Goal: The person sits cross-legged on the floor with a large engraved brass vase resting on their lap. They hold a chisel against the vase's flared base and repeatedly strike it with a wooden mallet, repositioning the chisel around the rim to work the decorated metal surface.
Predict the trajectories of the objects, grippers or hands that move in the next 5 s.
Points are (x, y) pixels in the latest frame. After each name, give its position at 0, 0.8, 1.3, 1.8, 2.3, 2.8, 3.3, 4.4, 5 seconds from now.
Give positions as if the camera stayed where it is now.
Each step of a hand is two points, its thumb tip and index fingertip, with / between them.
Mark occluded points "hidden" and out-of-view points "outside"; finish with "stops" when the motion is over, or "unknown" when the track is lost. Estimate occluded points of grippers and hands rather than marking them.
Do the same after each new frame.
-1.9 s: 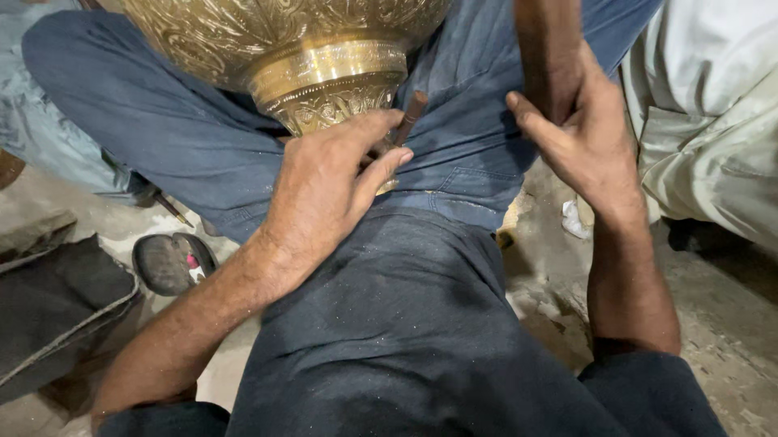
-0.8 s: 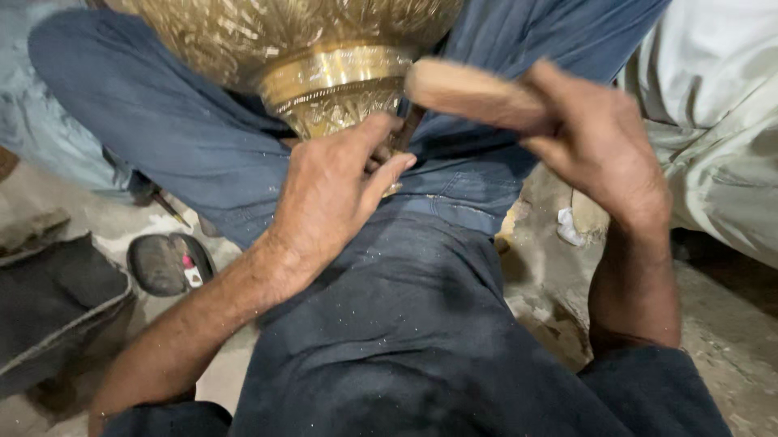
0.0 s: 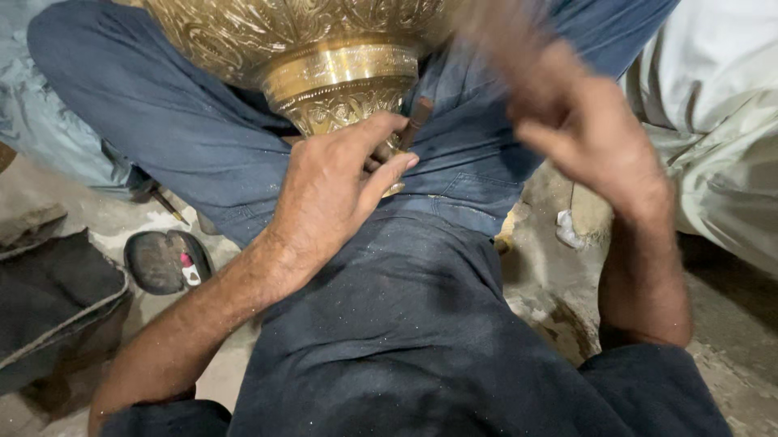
short dark metal chisel: (413, 125) (409, 129) (405, 127) (401, 128) (395, 131) (388, 135) (384, 137) (374, 140) (368, 137)
wooden stick mallet: (517, 55) (484, 96) (526, 56) (526, 55) (468, 100) (467, 94) (468, 92) (452, 91) (489, 42)
left hand: (415, 163)/(401, 129) (408, 166)/(397, 138) (405, 163)/(393, 129) (400, 165)/(392, 127) (397, 165)/(385, 130) (394, 167)/(381, 132) (387, 167)/(377, 128) (376, 170)/(363, 132) (368, 172)/(356, 141)
right hand: (520, 139)/(534, 95) (509, 135)/(527, 96) (512, 120)/(532, 91) (513, 129)/(522, 88) (508, 136)/(519, 83) (513, 109)/(517, 80) (509, 113)/(518, 67) (500, 116)/(501, 71) (481, 122)/(478, 76)

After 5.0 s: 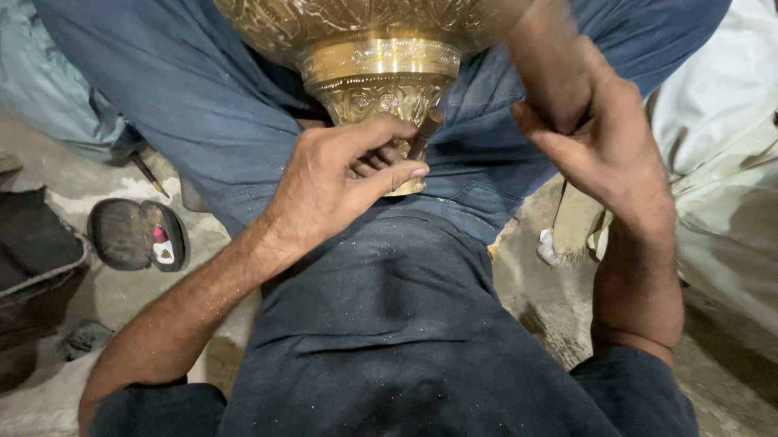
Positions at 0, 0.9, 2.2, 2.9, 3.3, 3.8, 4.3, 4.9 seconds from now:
short dark metal chisel: (423, 137) (415, 134) (405, 126) (402, 127) (402, 128) (412, 120) (425, 106) (422, 110)
wooden stick mallet: (551, 67) (553, 59) (586, 203) stops
left hand: (418, 172)/(408, 139) (408, 172)/(405, 133) (407, 159)/(398, 123) (406, 160)/(398, 127) (409, 158)/(401, 127) (415, 154)/(402, 120) (431, 143)/(419, 110) (427, 141)/(415, 105)
right hand: (525, 139)/(534, 97) (528, 124)/(542, 63) unknown

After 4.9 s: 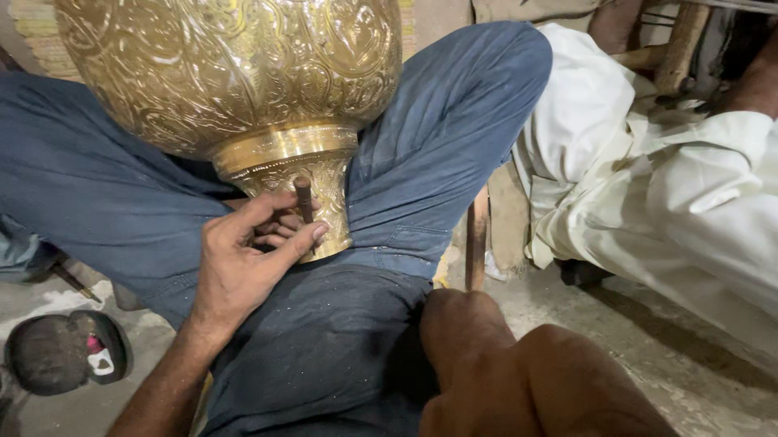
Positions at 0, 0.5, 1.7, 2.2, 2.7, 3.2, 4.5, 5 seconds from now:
short dark metal chisel: (305, 205) (306, 206) (308, 201) (306, 201) (306, 207) (298, 208) (297, 223) (302, 223)
wooden stick mallet: (478, 240) (478, 240) (478, 240) (478, 240) (478, 240) (472, 245) (373, 169) (359, 175)
left hand: (315, 230)/(298, 202) (318, 234)/(300, 209) (316, 227)/(302, 200) (318, 229)/(305, 205) (319, 233)/(303, 208) (312, 234)/(301, 211) (311, 252)/(294, 217) (310, 250)/(296, 219)
right hand: outside outside outside outside outside (486, 183)/(497, 178) (359, 215)/(376, 165) (397, 180)/(402, 152)

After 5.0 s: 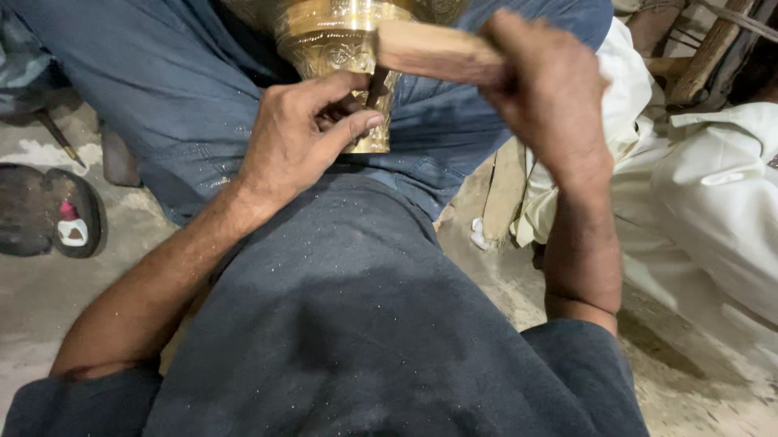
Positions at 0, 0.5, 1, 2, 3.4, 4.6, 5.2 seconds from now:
short dark metal chisel: (376, 91) (370, 87) (368, 86) (356, 88) (339, 88) (335, 82) (333, 82)
wooden stick mallet: (447, 55) (460, 28) (457, 7) (467, 6) (463, 2) (429, 7) (417, 12)
left hand: (377, 121)/(369, 87) (371, 123)/(362, 92) (368, 123)/(360, 88) (357, 123)/(348, 91) (342, 122)/(340, 90) (341, 122)/(334, 89) (337, 124)/(332, 94)
right hand: (476, 74)/(497, 40) (488, 71)/(496, 34) (474, 66)/(484, 26) (460, 62)/(471, 25) (472, 49)/(466, 17) (461, 31)/outside (463, 20)/outside

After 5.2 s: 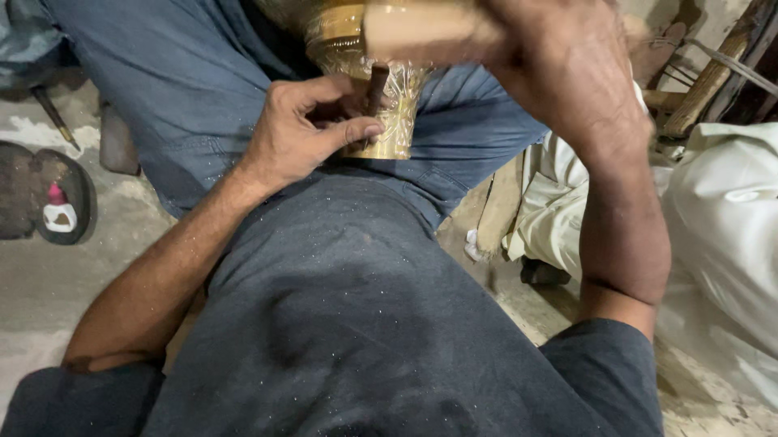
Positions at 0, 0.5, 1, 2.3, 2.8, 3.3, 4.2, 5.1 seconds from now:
large engraved brass vase: (355, 36) (355, 36) (355, 36) hidden hidden (371, 38) stops
short dark metal chisel: (374, 93) (371, 102) outside hidden hidden hidden (430, 114) (428, 109)
wooden stick mallet: (444, 34) (452, 37) (417, 183) (417, 183) (417, 183) (417, 183) (454, 109) (466, 100)
left hand: (374, 132)/(371, 104) (368, 103)/(367, 80) outside unknown
right hand: (499, 53)/(510, 22) (486, 89)/(522, 23) outside unknown

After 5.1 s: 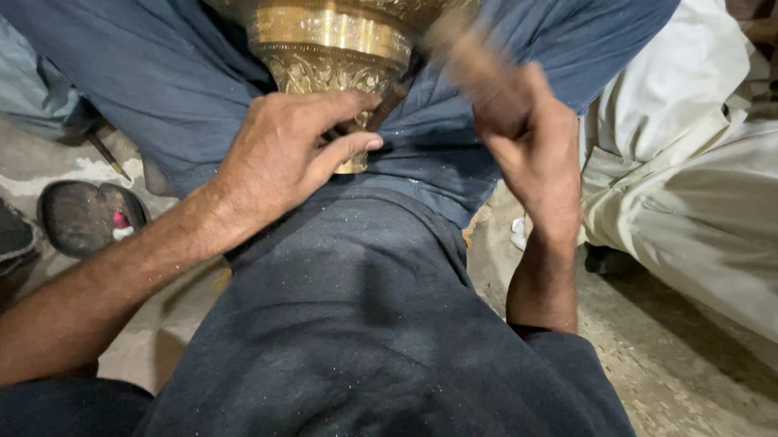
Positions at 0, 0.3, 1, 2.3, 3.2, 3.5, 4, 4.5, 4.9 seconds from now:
short dark metal chisel: (383, 110) (379, 111) (372, 110) (359, 106) (344, 103) (339, 97) (319, 88) (325, 111) (323, 111)
wooden stick mallet: (480, 75) (456, 68) (443, 89) (496, 38) (439, 62) (484, 30) (497, 12) (422, 65) (409, 48)
left hand: (377, 149)/(372, 108) (371, 149)/(367, 107) (368, 145)/(362, 106) (351, 143)/(349, 102) (338, 137)/(336, 103) (333, 137)/(328, 95) (323, 130)/(318, 93) (328, 138)/(322, 100) (327, 151)/(316, 115)
right hand: (481, 127)/(503, 94) (472, 123)/(498, 89) (463, 115)/(485, 77) (460, 99)/(473, 53) (458, 94)/(462, 53) (451, 85)/(459, 40) (449, 71)/(465, 27) (456, 91)/(460, 36) (428, 103)/(438, 27)

